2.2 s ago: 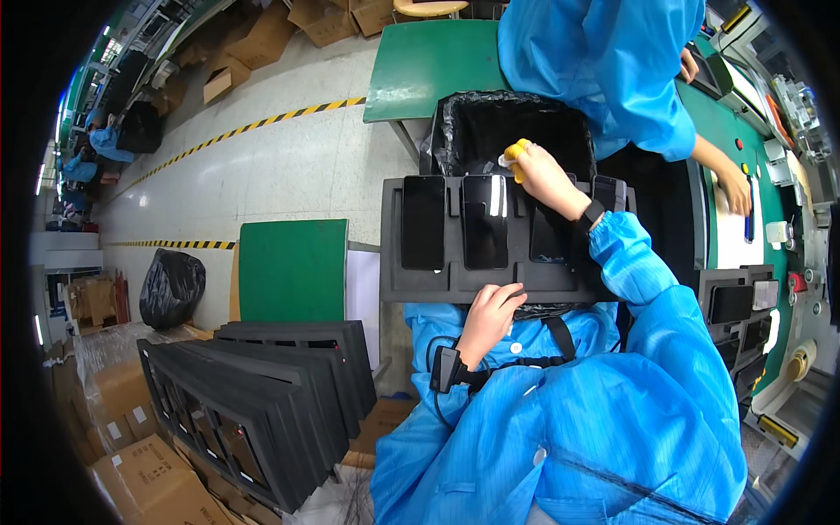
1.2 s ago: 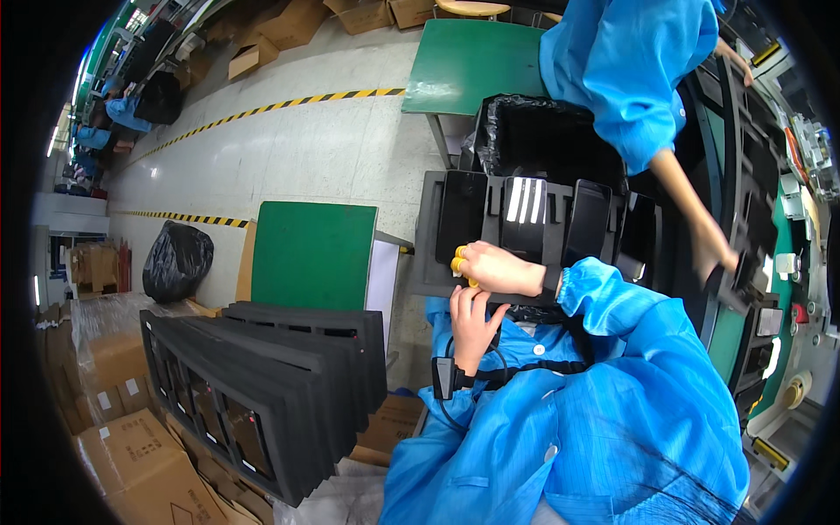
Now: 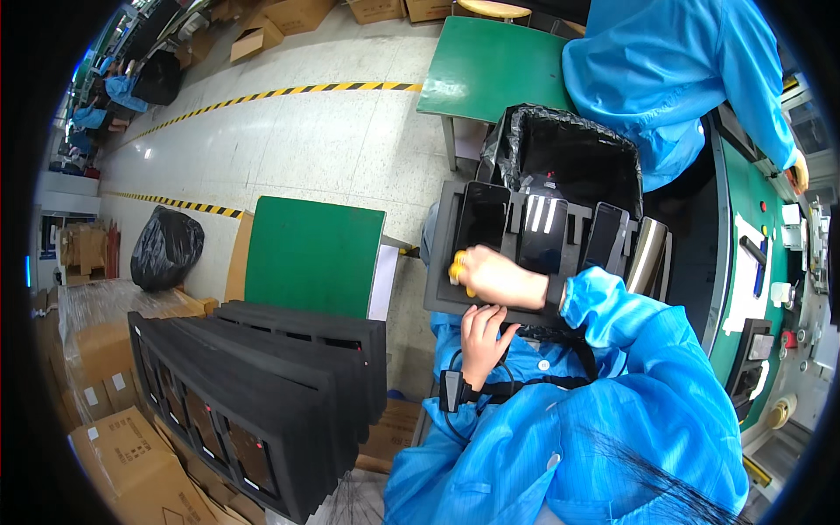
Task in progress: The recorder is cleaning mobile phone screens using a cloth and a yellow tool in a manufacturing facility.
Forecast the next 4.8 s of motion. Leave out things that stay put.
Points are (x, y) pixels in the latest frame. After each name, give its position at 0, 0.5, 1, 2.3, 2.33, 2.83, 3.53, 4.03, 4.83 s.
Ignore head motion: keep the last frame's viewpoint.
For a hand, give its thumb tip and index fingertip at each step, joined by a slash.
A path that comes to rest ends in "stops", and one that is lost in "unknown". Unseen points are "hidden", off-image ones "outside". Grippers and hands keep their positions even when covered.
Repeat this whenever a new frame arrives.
small white cleaning cloth: (454, 274) (477, 240) (487, 214) (643, 250) (637, 259) (641, 264) (616, 282) (616, 292) (637, 274)
black foam tray of phone screens: (551, 256) (557, 259) (556, 262) (572, 259) (574, 259) (573, 260) (570, 258) (567, 258) hidden
left hand: (515, 326)/(504, 310) (514, 324)/(503, 308) (510, 326)/(499, 310) (589, 337)/(594, 319) stops
right hand: (465, 287)/(461, 279) (489, 256)/(485, 244) (501, 227)/(496, 220) (652, 251)/(654, 240) (648, 256)/(648, 245) (647, 266)/(648, 256) (624, 289)/(618, 278) (627, 298)/(623, 290) (642, 284)/(640, 273)

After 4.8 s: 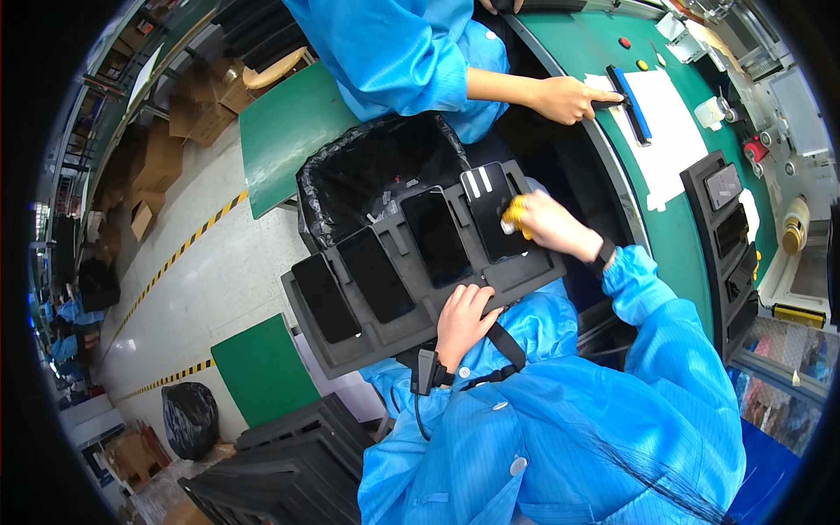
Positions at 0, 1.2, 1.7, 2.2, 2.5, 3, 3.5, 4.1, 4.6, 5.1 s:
small white cleaning cloth: (508, 224) (577, 269) (668, 409) (683, 397) (692, 390) (505, 287) hidden hidden hidden hidden
black foam tray of phone screens: hidden (441, 283) (646, 318) (713, 316) (695, 291) stops
stack of black foam trays: (273, 488) (273, 488) (273, 488) (273, 488) (273, 488) (273, 488) (273, 488) (264, 479) (262, 474) (280, 490)
black phone screen: outside outside outside outside outside outside outside outside outside (282, 515)
right hand: (522, 228)/(510, 222) (576, 271)/(571, 256) (669, 409)/(675, 401) (687, 396)/(690, 389) (694, 395)/(705, 388) (513, 275)/(499, 277) (287, 414)/(300, 416) (284, 432)/(288, 423) (273, 414)/(281, 412) (308, 408)/(324, 418)

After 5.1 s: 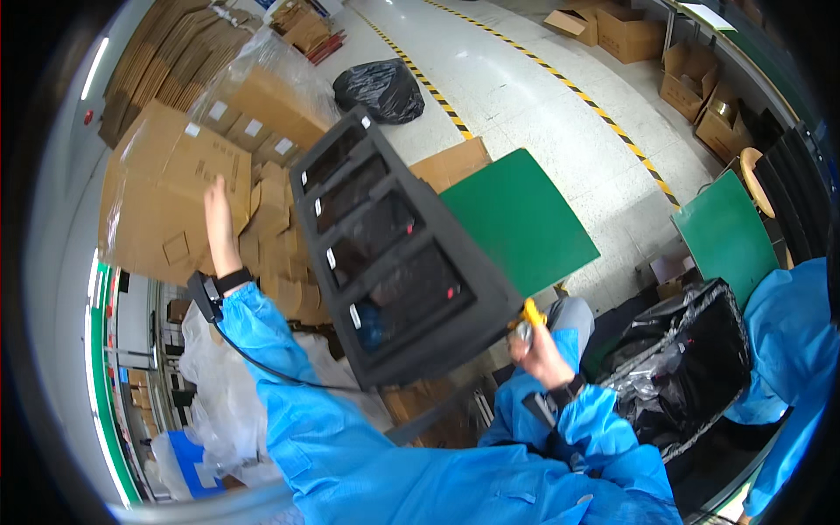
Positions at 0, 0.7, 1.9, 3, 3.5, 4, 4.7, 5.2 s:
stack of black foam trays: (381, 243) (385, 265) (390, 276) (675, 425) (658, 411) (668, 405) (674, 417) (674, 417)
black phone screen: (333, 155) (326, 176) (308, 183) (702, 363) (667, 358) (652, 331) (663, 360) (663, 360)
black phone screen: (350, 192) (352, 227) (336, 235) (694, 410) (662, 393) (675, 389) (685, 407) (705, 390)
black phone screen: (371, 238) (380, 287) (373, 304) (675, 452) (654, 436) (673, 429) (679, 438) (679, 438)
black phone screen: (406, 297) (430, 345) (444, 374) (701, 499) (678, 488) (690, 492) (695, 496) (713, 494)
left hand: (217, 181)/(219, 180) (288, 264)/(298, 262) (272, 243)/(275, 238) (764, 430)/(778, 432) (742, 475)/(739, 493) (616, 322)/(623, 303) (671, 413)/(693, 376) (694, 381)/(701, 349)
right hand: (530, 307)/(521, 326) (545, 317)/(535, 318) (563, 304)/(558, 302) (730, 463)/(729, 451) (713, 485)/(716, 473) (650, 522)/(654, 514) (678, 475)/(708, 486) (689, 464)/(713, 476)

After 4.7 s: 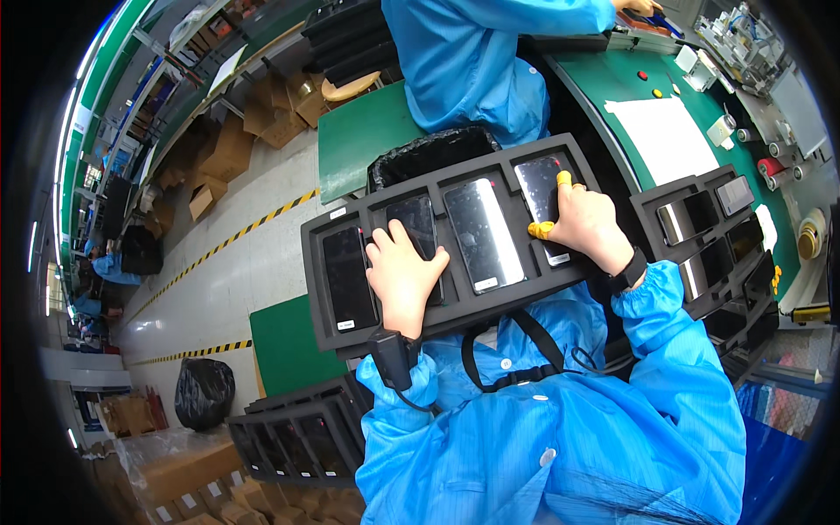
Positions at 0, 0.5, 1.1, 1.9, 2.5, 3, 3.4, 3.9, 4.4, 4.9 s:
small white cleaning cloth: hidden hidden hidden hidden hidden hidden hidden (506, 141) (545, 132) (579, 126)
black phone screen: (348, 278) (348, 278) (336, 251) (337, 241) stops
black phone screen: (415, 243) (401, 218) stops
black phone screen: (483, 236) (483, 236) (476, 221) (471, 200) stops
black phone screen: (547, 207) (538, 184) (548, 187) stops
clear protective films: hidden hidden hidden hidden (401, 227) (420, 213) (417, 217) (484, 202) (477, 202) (557, 186)
left hand: (437, 252)/(393, 230) (399, 228)/(360, 224) (356, 249)/(312, 238) (371, 304)/(355, 289) (412, 307)/(408, 297) (437, 274)/(423, 250) (438, 273)/(423, 252) (497, 275)/(495, 249) (496, 258)/(487, 238) (572, 260)/(576, 237)
right hand: (535, 229)/(569, 177) (511, 220)/(540, 178) (463, 233)/(499, 185) (350, 201)/(355, 190) (398, 183)/(404, 173) (425, 167)/(433, 157) (420, 169)/(421, 160) (488, 158)/(491, 150) (487, 160)/(484, 154) (569, 142)/(566, 135)

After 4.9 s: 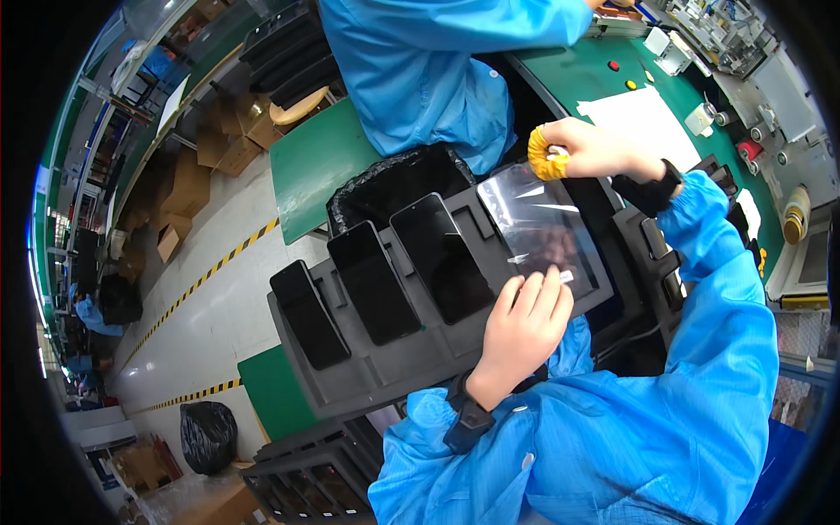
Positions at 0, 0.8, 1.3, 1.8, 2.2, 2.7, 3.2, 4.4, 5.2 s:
small white cleaning cloth: (556, 154) (611, 192) (658, 232) (584, 275) (537, 311) (530, 327) (521, 385) (517, 354) (722, 109)
clear protective films: (535, 230) (525, 253) (447, 223) hidden hidden hidden hidden hidden hidden
left hand: (558, 307)/(561, 285) (550, 301)/(541, 281) (406, 213)/(403, 205) (396, 168)/(388, 154) (531, 327)/(532, 298) (506, 345)/(506, 331) (481, 401)/(497, 400) (510, 362)/(497, 329) (526, 307)/(520, 285)
right hand: (546, 175)/(541, 166) (560, 269)/(564, 255) (628, 251)/(620, 220) (600, 235)/(551, 245) (577, 276)/(509, 255) (572, 306)/(508, 271) (520, 373)/(502, 354) (539, 356)/(520, 325) (722, 110)/(723, 107)

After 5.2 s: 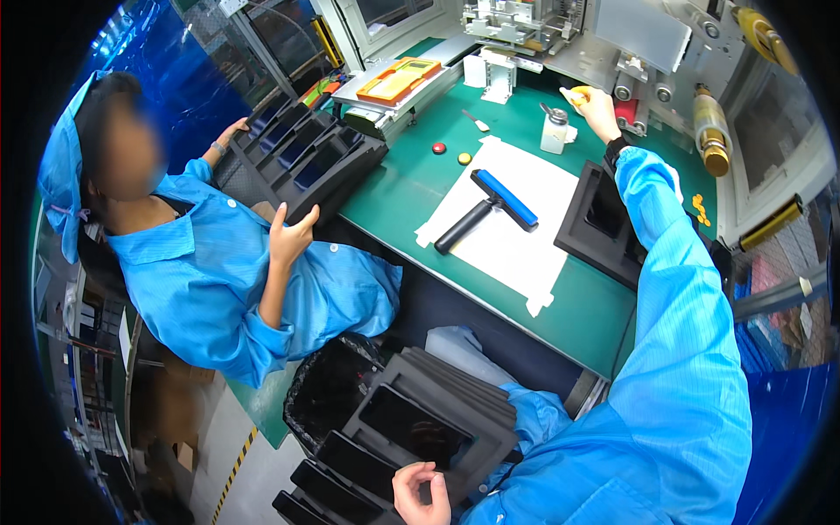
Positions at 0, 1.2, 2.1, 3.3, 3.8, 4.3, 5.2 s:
small white cleaning cloth: (571, 96) (540, 214) (447, 443) (420, 423) (361, 365) (314, 403) (312, 391)
stack of black foam trays: (381, 459) (381, 459) (381, 459) (383, 477) (380, 473) (391, 471) (393, 471)
left hand: (440, 475)/(425, 464) (459, 468)/(445, 457) (463, 479)/(446, 473) (481, 487)/(475, 482) (480, 490)/(474, 485) (461, 501)/(452, 494) (462, 498)/(453, 493)
right hand: (572, 97)/(571, 91) (542, 182)/(531, 179) (459, 452)/(441, 442) (437, 419)/(430, 416) (382, 362)/(364, 364) (340, 408)/(327, 408) (329, 386)/(311, 384)

